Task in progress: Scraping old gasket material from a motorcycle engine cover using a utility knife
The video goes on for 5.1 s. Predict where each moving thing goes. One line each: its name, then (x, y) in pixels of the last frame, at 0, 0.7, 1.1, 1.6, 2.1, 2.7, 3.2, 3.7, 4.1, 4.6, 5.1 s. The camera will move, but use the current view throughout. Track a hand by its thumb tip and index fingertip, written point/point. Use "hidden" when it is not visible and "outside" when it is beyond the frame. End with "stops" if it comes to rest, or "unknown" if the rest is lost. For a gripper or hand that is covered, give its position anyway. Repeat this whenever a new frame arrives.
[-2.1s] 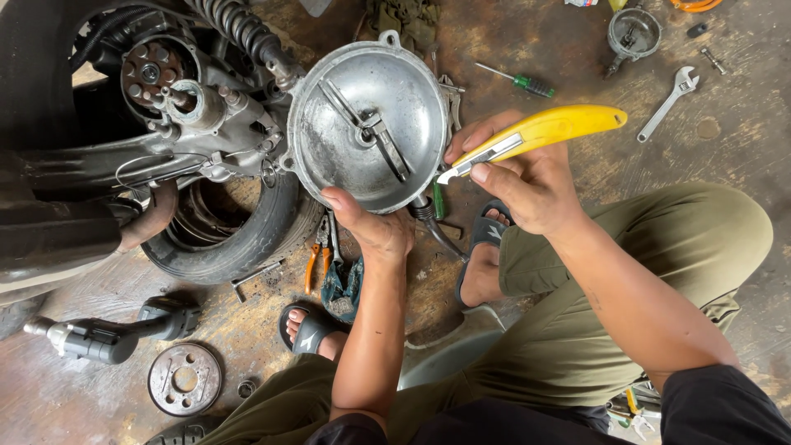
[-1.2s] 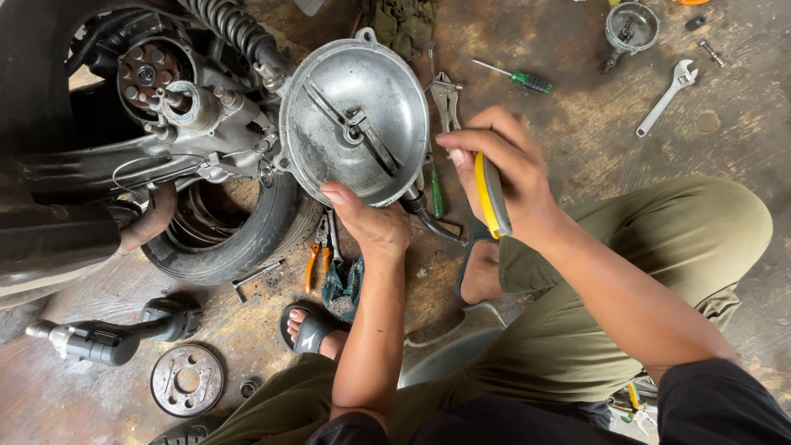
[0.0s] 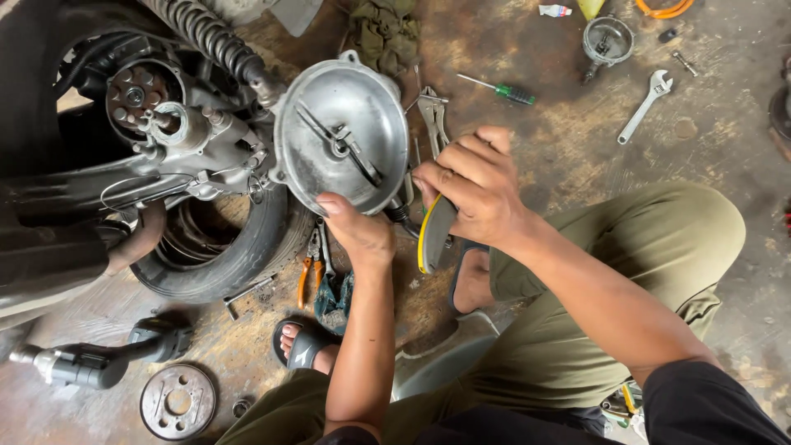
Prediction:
round silver metal engine cover: (341, 138) (314, 137) (309, 136) (344, 131) (372, 133) (380, 136) (376, 131) (380, 127) (381, 134) (394, 133) (390, 132)
yellow utility knife: (434, 226) (459, 225) (464, 225) (523, 186) (518, 189) (508, 197) (523, 188) (504, 226) (495, 240) (471, 257) (479, 260)
left hand: (337, 199)/(353, 155) (262, 210)/(279, 139) (226, 208)/(270, 135) (260, 190)/(304, 127) (290, 183)/(335, 128) (310, 182)/(333, 130) (293, 180)/(343, 123) (304, 162)/(377, 116) (307, 163)/(382, 122) (306, 154)/(398, 121) (306, 165)/(390, 118)
right hand: (413, 175)/(420, 179) (420, 211)/(424, 219) (422, 237)/(424, 250) (461, 192)/(457, 176) (443, 190)/(450, 177) (441, 194)/(448, 186) (449, 198)/(462, 180) (436, 221)/(457, 202) (431, 227)/(451, 214) (417, 236)/(430, 220) (423, 235)/(442, 222)

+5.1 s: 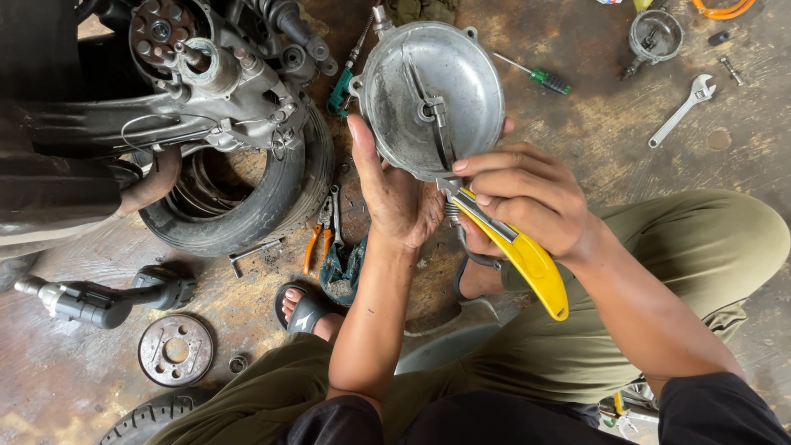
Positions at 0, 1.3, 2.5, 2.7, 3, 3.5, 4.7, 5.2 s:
round silver metal engine cover: (433, 101) (431, 103) (439, 104) (441, 107) (443, 108) (440, 111) (385, 127) (386, 132)
yellow utility knife: (517, 247) (525, 249) (499, 249) (502, 252) (496, 253) (592, 218) (519, 253) (499, 264)
left hand: (341, 124)/(433, 86) (331, 131)/(423, 84) (355, 141)/(416, 100) (354, 138)/(420, 100) (358, 142)/(421, 105) (350, 147)/(416, 90) (339, 191)/(384, 78) (331, 213)/(356, 131)
right hand: (460, 214)/(481, 203) (462, 222)/(475, 207) (457, 219)/(470, 213) (459, 224)/(472, 220) (456, 224)/(464, 218) (543, 205)/(596, 167) (462, 226)/(476, 210) (451, 233)/(454, 219)

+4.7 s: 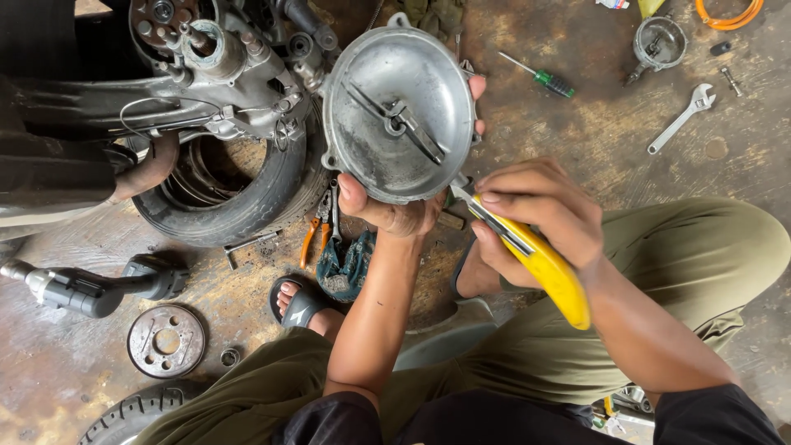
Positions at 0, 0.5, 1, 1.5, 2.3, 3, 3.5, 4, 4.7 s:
yellow utility knife: (531, 251) (512, 261) (504, 259) (517, 252) (583, 196) (517, 149) (488, 176) (483, 176) (478, 188)
left hand: (350, 179)/(400, 63) (336, 201)/(364, 118) (335, 210)/(360, 119) (336, 204)/(367, 112) (322, 172)/(380, 62) (326, 170)/(375, 75) (360, 193)/(389, 94) (359, 195)/(385, 101) (366, 202)/(398, 102)
right hand: (473, 221)/(490, 205) (464, 227)/(467, 213) (460, 228)/(467, 212) (465, 223)/(471, 204) (547, 256)/(544, 141) (515, 183)/(540, 127) (475, 176)/(478, 147) (472, 162)/(476, 168) (463, 174)/(469, 185)

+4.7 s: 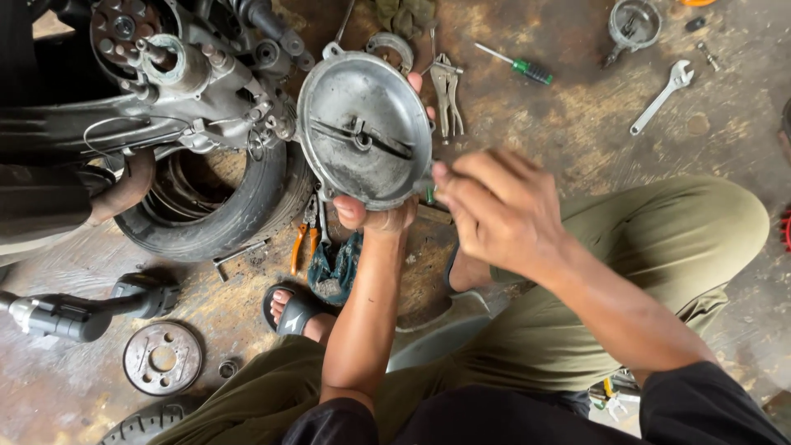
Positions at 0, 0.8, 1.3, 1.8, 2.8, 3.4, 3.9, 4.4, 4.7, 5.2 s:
round silver metal engine cover: (365, 130) (366, 123) (361, 130) (362, 132) (369, 146) (371, 144) (370, 144) (366, 144) (371, 142) (381, 144)
yellow utility knife: (455, 188) (467, 185) (473, 184) (469, 183) (452, 183) (451, 178) (448, 187) (472, 175) (472, 168) (507, 154)
left hand: (345, 212)/(369, 109) (351, 211)/(373, 108) (332, 171)/(336, 94) (330, 167)/(341, 90) (337, 164)/(376, 114) (339, 164)/(375, 111) (337, 166)/(376, 110) (331, 165)/(368, 110) (337, 153)/(363, 119) (363, 124)/(349, 130)
right hand: (439, 175)/(446, 186) (443, 183)/(441, 177) (457, 174)/(458, 153) (448, 173)/(451, 154) (436, 175)/(441, 159) (434, 174)/(445, 163) (430, 181)/(439, 171) (447, 173)/(453, 150) (449, 162)/(454, 145) (457, 146)/(448, 146)

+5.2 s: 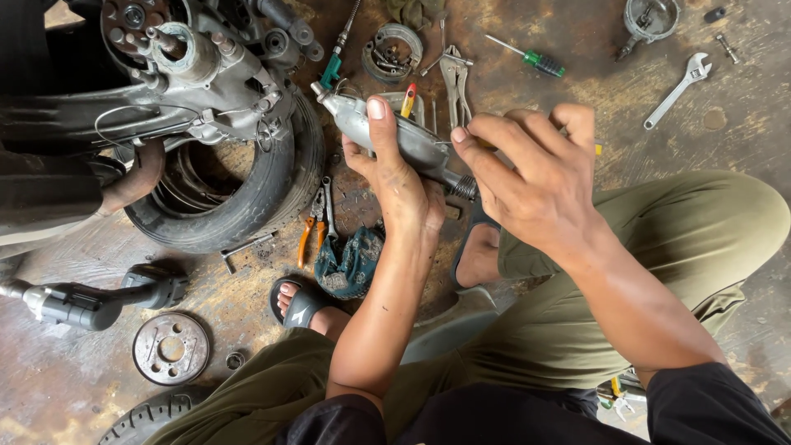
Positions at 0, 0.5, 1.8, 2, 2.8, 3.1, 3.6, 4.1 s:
round silver metal engine cover: (389, 136) (388, 136) (387, 128) (387, 134) (374, 158) (370, 164) (381, 165) (384, 166)
yellow utility knife: (519, 148) (522, 142) (519, 141) (478, 148) (431, 152) (469, 167) (462, 175) (470, 172)
left hand: (372, 115)/(356, 121) (375, 114)/(354, 122) (397, 106)/(350, 115) (395, 108)/(353, 123) (366, 188)/(359, 168) (360, 190)/(338, 171) (364, 189)/(341, 174) (367, 185)/(341, 175)
right hand: (468, 139)/(459, 138) (473, 138)/(463, 140) (467, 141)/(463, 144) (454, 149)/(469, 145) (417, 159)/(424, 132) (428, 162)/(440, 163) (428, 170)/(445, 176) (437, 161)/(458, 171)

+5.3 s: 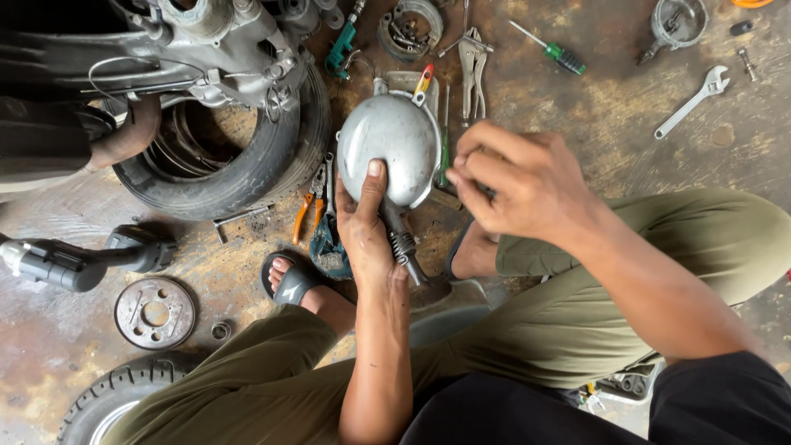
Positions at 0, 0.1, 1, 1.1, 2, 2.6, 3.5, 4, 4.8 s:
round silver metal engine cover: (388, 150) (389, 149) (385, 140) (385, 132) (406, 145) (413, 153) (415, 162) (414, 170) (417, 172)
yellow utility knife: (482, 188) (478, 189) (476, 177) (503, 159) (510, 148) (519, 150) (531, 165) (512, 161) (501, 194)
left hand: (373, 167)/(346, 163) (373, 166)/(345, 163) (380, 163)/(327, 151) (387, 168)/(324, 151) (401, 177)/(347, 155) (404, 190)/(347, 164) (394, 198)/(345, 166) (376, 199)/(352, 156) (465, 219)/(377, 132)
right hand: (457, 168)/(472, 180) (453, 172)/(475, 184) (445, 177)/(461, 190) (469, 146)/(481, 160) (483, 133)/(494, 130) (489, 135)/(500, 129) (497, 152)/(506, 146) (506, 152)/(514, 147) (477, 163)/(484, 159)

